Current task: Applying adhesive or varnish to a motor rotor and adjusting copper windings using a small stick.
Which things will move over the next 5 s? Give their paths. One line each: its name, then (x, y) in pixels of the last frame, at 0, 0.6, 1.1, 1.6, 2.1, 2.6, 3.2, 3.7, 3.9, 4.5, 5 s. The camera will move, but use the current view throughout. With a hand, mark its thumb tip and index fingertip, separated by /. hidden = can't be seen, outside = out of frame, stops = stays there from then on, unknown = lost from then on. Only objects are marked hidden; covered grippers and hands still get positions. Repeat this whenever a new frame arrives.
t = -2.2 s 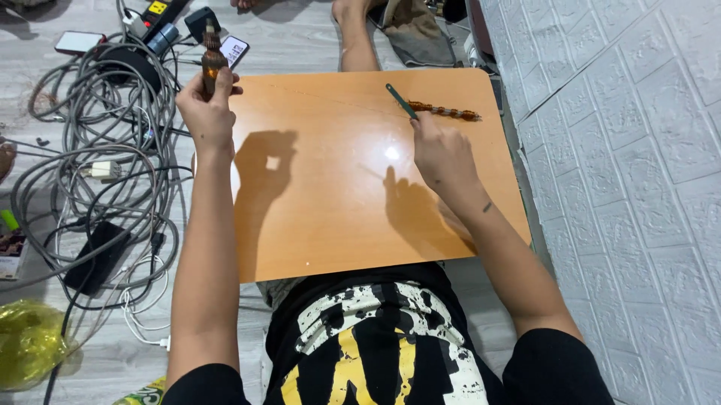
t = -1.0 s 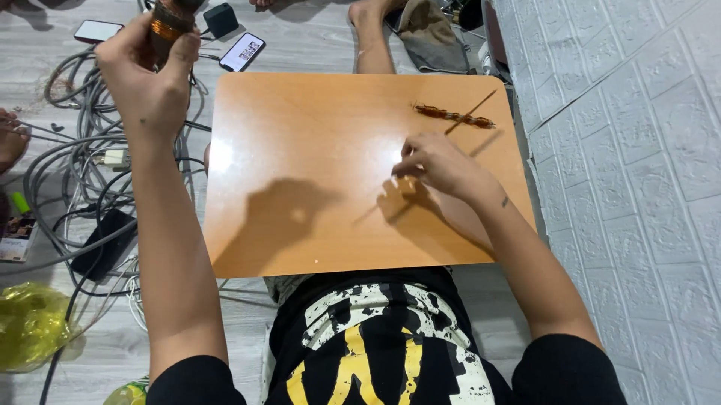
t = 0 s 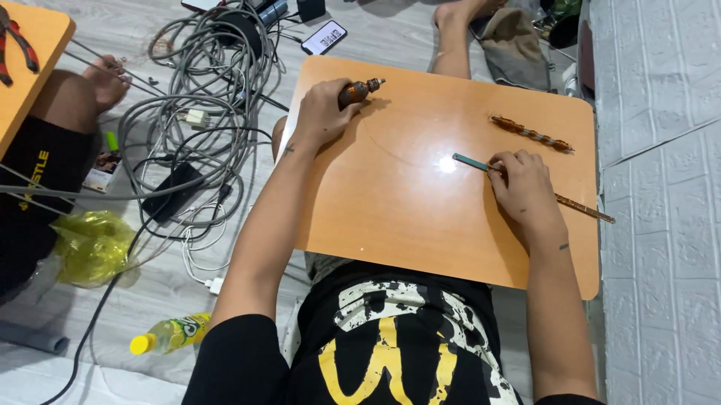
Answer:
motor rotor with copper windings: (350, 94) (349, 96) (363, 98) (408, 98) (407, 115) (427, 143) (463, 172) (405, 105) (415, 125) (454, 147) (431, 100)
teal hacksaw blade wrapped in copper wire: (533, 188) (528, 187) (546, 181) (542, 184) (542, 185) (550, 183) (561, 179) (506, 171) (510, 163) (535, 156) (512, 150)
left hand: (361, 107)/(353, 88) (358, 111)/(353, 87) (369, 113)/(368, 91) (418, 112)/(416, 97) (413, 133)/(412, 117) (420, 158)/(433, 118) (462, 170)/(474, 153) (400, 118)/(409, 85) (402, 135)/(422, 95) (454, 147)/(465, 131) (436, 116)/(440, 84)
right hand: (492, 173)/(493, 163) (490, 171)/(490, 162) (491, 166)/(488, 136) (424, 131)/(413, 137) (433, 135)/(426, 133) (460, 118)/(455, 122) (473, 120)/(463, 116) (427, 153)/(420, 157) (437, 139)/(430, 137) (465, 127)/(456, 126) (453, 130)/(449, 120)

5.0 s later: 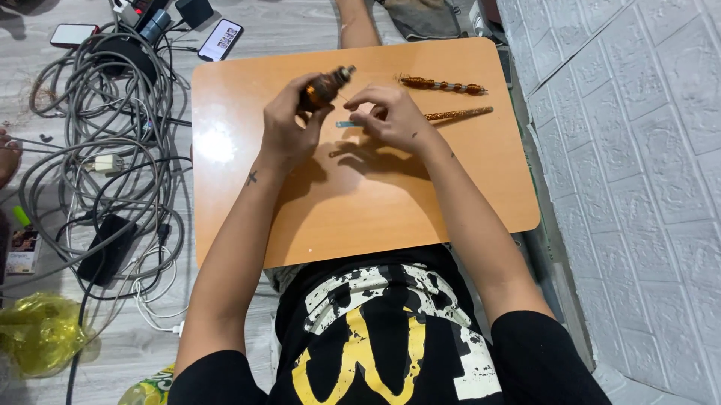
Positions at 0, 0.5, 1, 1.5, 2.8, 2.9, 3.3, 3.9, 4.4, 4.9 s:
motor rotor with copper windings: (319, 92) (272, 73) (297, 90) (265, 69) (254, 73) (252, 70) (250, 71) (249, 70) stops
teal hacksaw blade wrapped in copper wire: (416, 118) (368, 126) (388, 132) (373, 121) (359, 133) (356, 136) (355, 148) (354, 146) (354, 147) (355, 135)
left hand: (332, 106)/(320, 74) (289, 85)/(275, 63) (314, 107)/(301, 77) (285, 84)/(269, 58) (267, 81)/(255, 63) (266, 79)/(254, 63) (263, 78)/(250, 63) (262, 78)/(249, 62) stops
right hand: (354, 115)/(348, 106) (344, 136)/(334, 126) (353, 124)/(347, 126) (336, 135)/(337, 130) (324, 141)/(323, 135) (326, 143)/(327, 138) (323, 154)/(331, 147) (322, 160)/(328, 148) (323, 157)/(315, 148) (323, 146)/(319, 138)

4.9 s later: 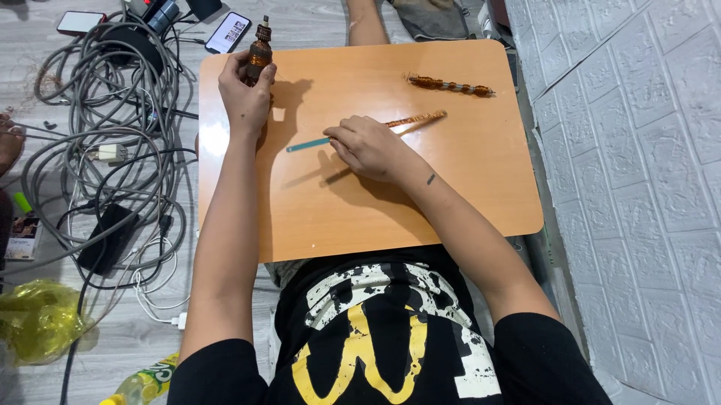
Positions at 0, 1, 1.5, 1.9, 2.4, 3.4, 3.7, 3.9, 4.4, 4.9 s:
motor rotor with copper windings: (258, 60) (256, 59) (245, 58) (227, 58) (229, 62) (280, 72) (307, 83) (316, 88) (321, 95) (340, 124)
teal hacksaw blade wrapped in copper wire: (367, 132) (366, 129) (378, 109) (412, 109) (425, 118) (443, 127) (437, 134) stops
left hand: (271, 69)/(259, 51) (270, 69)/(255, 51) (261, 66)/(247, 51) (244, 56)/(232, 50) (243, 58)/(236, 55) (296, 78)/(277, 57) (322, 97)/(312, 74) (331, 100)/(325, 79) (329, 111)/(325, 88) (341, 136)/(350, 108)
right hand: (334, 142)/(330, 134) (338, 134)/(332, 125) (350, 116)/(342, 94) (389, 92)/(389, 75) (400, 87)/(403, 88) (406, 112)/(410, 110) (399, 115)/(406, 108) (359, 114)/(354, 95) (346, 122)/(341, 122) (355, 121)/(351, 119)

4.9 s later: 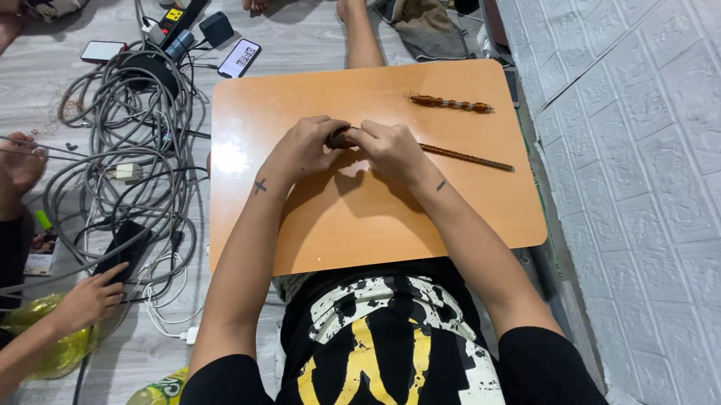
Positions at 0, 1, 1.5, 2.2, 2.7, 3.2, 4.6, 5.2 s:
motor rotor with copper windings: (337, 138) (369, 134) (348, 120) (349, 149) (351, 151) (362, 165) (329, 122) (319, 112)
teal hacksaw blade wrapped in copper wire: (436, 151) (462, 152) (442, 155) (439, 150) (427, 125) (438, 128) (408, 135) (399, 142)
left hand: (338, 150)/(347, 124) (367, 135)/(369, 114) (345, 132)/(347, 109) (343, 163)/(348, 142) (335, 163)/(347, 142) (347, 169)/(369, 151) (334, 138)/(340, 108) (326, 127)/(327, 99)
right hand: (352, 136)/(348, 134) (377, 120)/(375, 121) (361, 150)/(357, 146) (364, 151)/(370, 150) (368, 148)/(366, 141) (380, 148)/(372, 139) (369, 152)/(365, 142) (363, 153)/(355, 138)

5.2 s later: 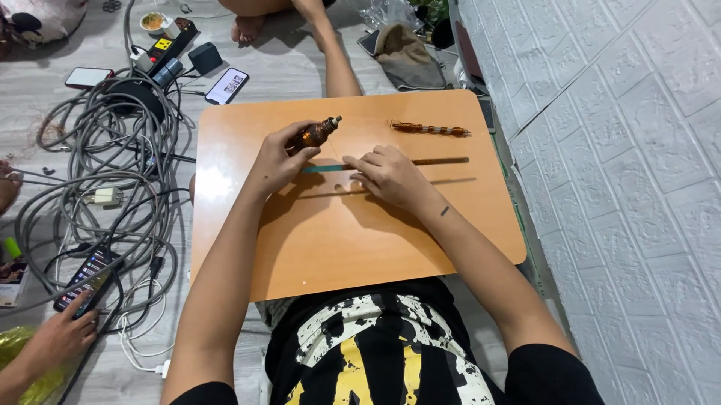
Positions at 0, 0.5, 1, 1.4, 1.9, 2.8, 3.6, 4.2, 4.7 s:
motor rotor with copper windings: (310, 136) (308, 137) (300, 135) (296, 128) (269, 113) (277, 121) (263, 115) (258, 113) (249, 112)
teal hacksaw blade wrapped in copper wire: (386, 164) (382, 170) (377, 179) (377, 182) (372, 174) (384, 175) (388, 168) (381, 166) (378, 169)
left hand: (317, 151)/(317, 125) (314, 149)/(314, 123) (307, 146)/(306, 120) (305, 134)/(298, 109) (276, 117)/(274, 100) (287, 124)/(275, 104) (274, 117)/(263, 97) (272, 117)/(260, 97) (262, 115)/(248, 96)

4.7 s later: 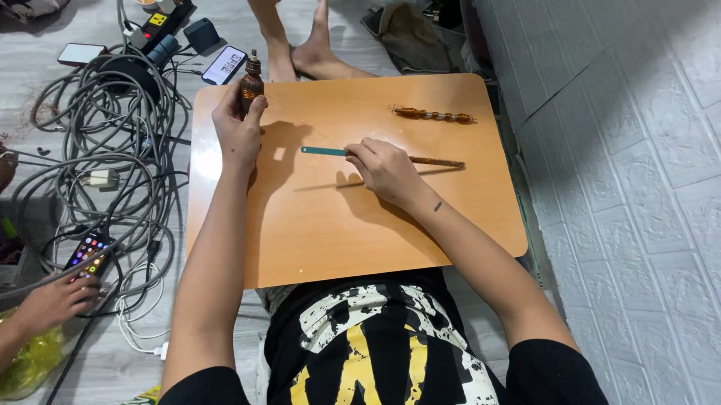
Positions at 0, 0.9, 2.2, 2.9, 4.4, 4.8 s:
motor rotor with copper windings: (250, 93) (235, 89) (226, 85) (329, 129) (355, 174) (366, 173)
teal hacksaw blade wrapped in copper wire: (383, 158) (385, 159) (392, 156) (403, 163) (441, 155) (433, 137)
left hand: (263, 97)/(249, 76) (251, 92)/(241, 74) (241, 92)/(231, 74) (342, 146)/(340, 112) (342, 177)/(349, 153) (354, 164)/(367, 154)
right hand: (348, 155)/(350, 149) (351, 163)/(355, 155) (357, 158)/(359, 155) (344, 156)/(338, 138) (373, 172)/(379, 176) (379, 142)/(371, 150)

